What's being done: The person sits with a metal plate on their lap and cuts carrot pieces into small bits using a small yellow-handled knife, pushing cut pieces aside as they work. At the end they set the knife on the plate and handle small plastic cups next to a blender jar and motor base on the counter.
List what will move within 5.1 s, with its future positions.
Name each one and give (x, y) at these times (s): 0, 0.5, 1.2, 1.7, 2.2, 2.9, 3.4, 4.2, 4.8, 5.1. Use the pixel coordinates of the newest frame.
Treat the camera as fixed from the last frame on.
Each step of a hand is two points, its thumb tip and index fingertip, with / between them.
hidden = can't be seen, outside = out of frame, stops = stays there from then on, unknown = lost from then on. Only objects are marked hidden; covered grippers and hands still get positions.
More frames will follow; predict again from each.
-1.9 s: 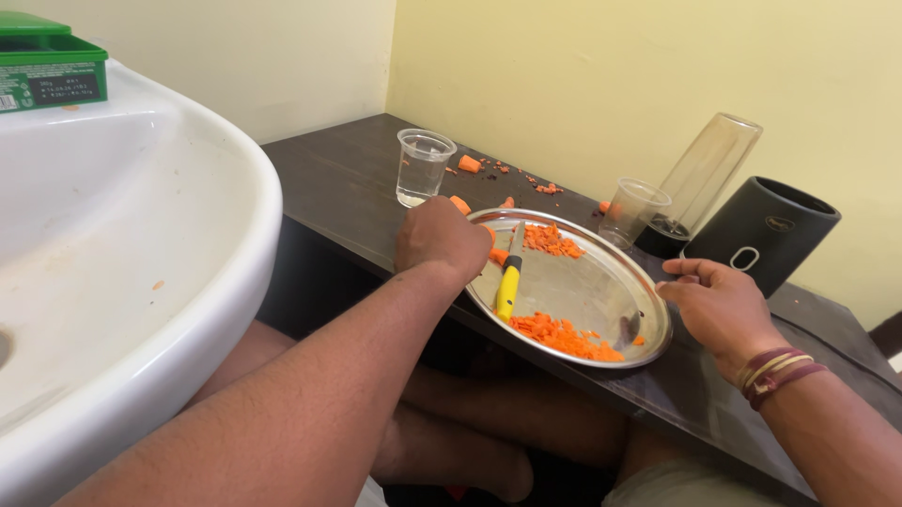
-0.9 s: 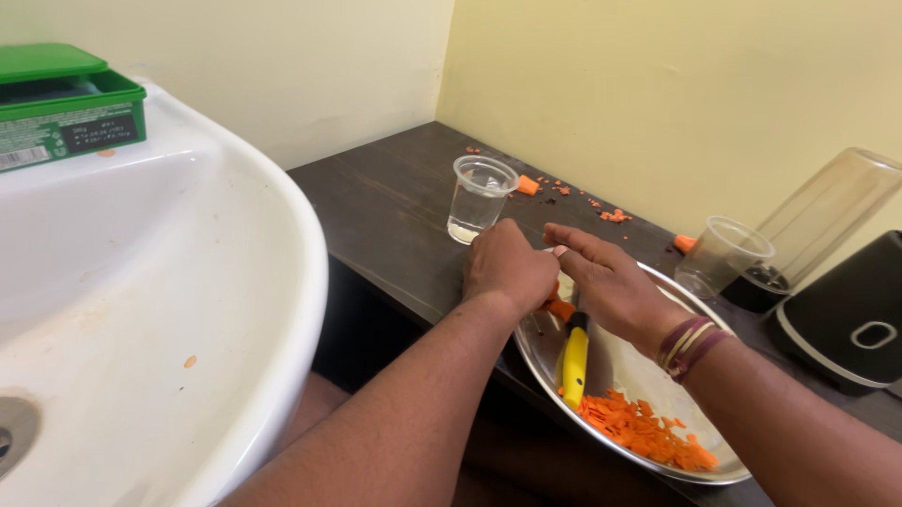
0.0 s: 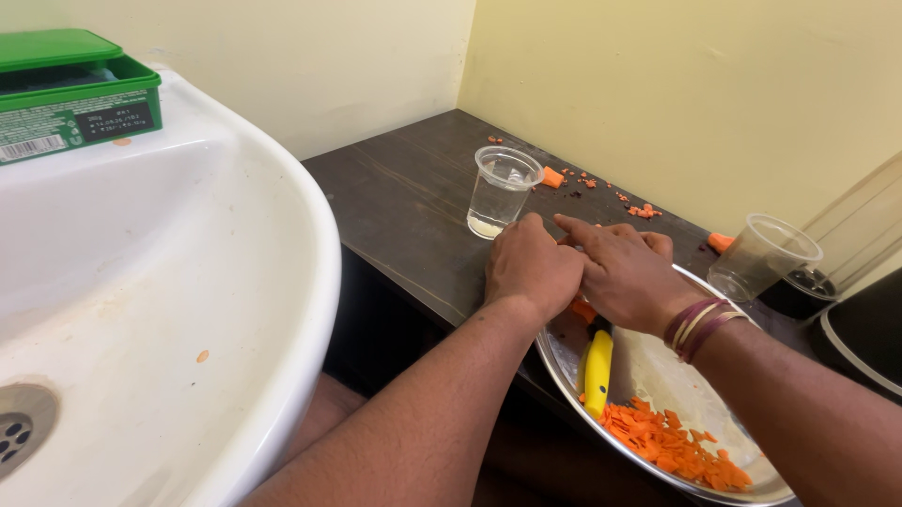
round steel plate: (665, 377) (665, 377) (665, 377) (665, 377) (665, 377) (665, 377) (665, 377) (656, 364) stops
clear plastic cup of water: (500, 192) (500, 192) (500, 192) (500, 192) (498, 190) (503, 192) (515, 180) (659, 191) (698, 214) (692, 224)
thick carrot chunk: hidden (561, 223) hidden hidden (566, 285) stops
left hand: (568, 254)/(542, 237) (564, 241)/(547, 205) (604, 253)/(596, 229) (574, 256)/(562, 237) (527, 235)/(484, 202) (535, 204)/(490, 176) (549, 191)/(514, 173) (694, 204)/(664, 184) (729, 226)/(690, 204) (720, 235)/(680, 215)
right hand: (575, 268)/(560, 218) (601, 245)/(582, 204) (646, 267)/(625, 228) (666, 293)/(662, 261) (731, 338)/(737, 325) (760, 339)/(765, 328) (733, 325)/(739, 310) (751, 341)/(753, 330) (759, 347)/(760, 334) (761, 348)/(762, 334)

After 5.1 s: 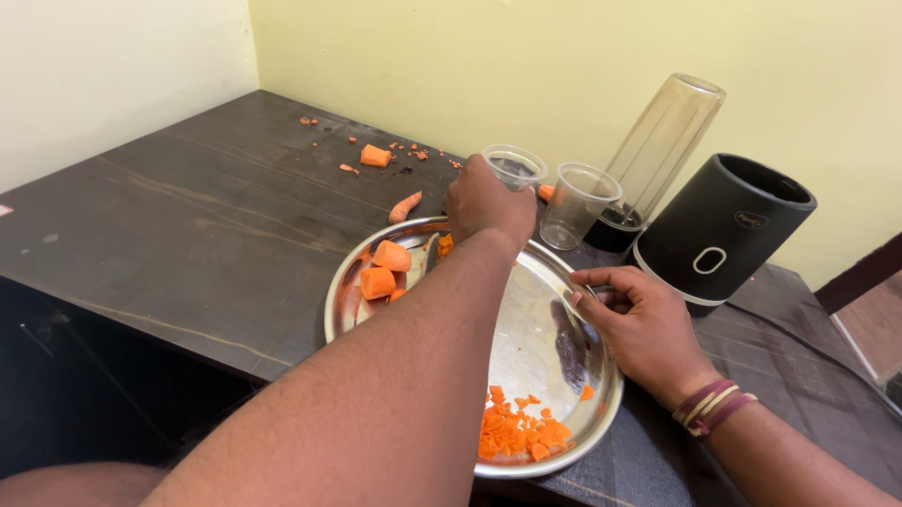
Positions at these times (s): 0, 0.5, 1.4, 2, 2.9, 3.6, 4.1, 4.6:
round steel plate: (474, 345) (480, 345) (433, 360) (277, 320) (263, 309) stops
black blender motor base: (723, 234) (723, 234) (723, 234) (723, 234) (723, 234) (734, 235) (740, 238) (740, 250)
left hand: (526, 192)/(490, 177) (526, 200)/(484, 184) (311, 245)/(310, 238) (203, 226)/(200, 232) (490, 233)/(488, 193) (719, 309)/(669, 244) (747, 308)/(662, 218) (756, 353)/(670, 240)
right hand: (574, 298)/(575, 283) (585, 290)/(587, 275) (556, 298)/(550, 296) (448, 285)/(438, 272) (577, 288)/(564, 280) (760, 293)/(765, 271) (754, 296)/(766, 258) (762, 295)/(756, 258)

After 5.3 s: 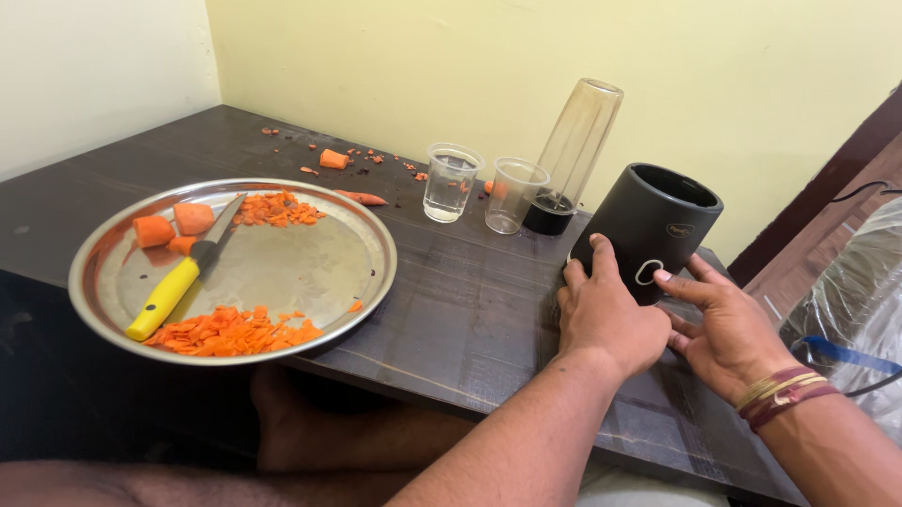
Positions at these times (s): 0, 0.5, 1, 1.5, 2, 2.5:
clear plastic cup of water: (451, 182) (451, 182) (451, 182) (447, 177) (437, 180) (397, 178)
black blender motor base: (647, 235) (650, 238) (618, 245) stops
left hand: (655, 321)/(588, 233) (628, 288)/(564, 241) (506, 215)/(434, 179) (473, 194)/(402, 162) (470, 200)/(403, 157) (424, 206)/(354, 158)
right hand: (661, 275)/(665, 243) (625, 281)/(648, 270) (514, 216)/(502, 202) (471, 181)/(455, 174) (451, 199)/(432, 189) (405, 203)/(387, 188)

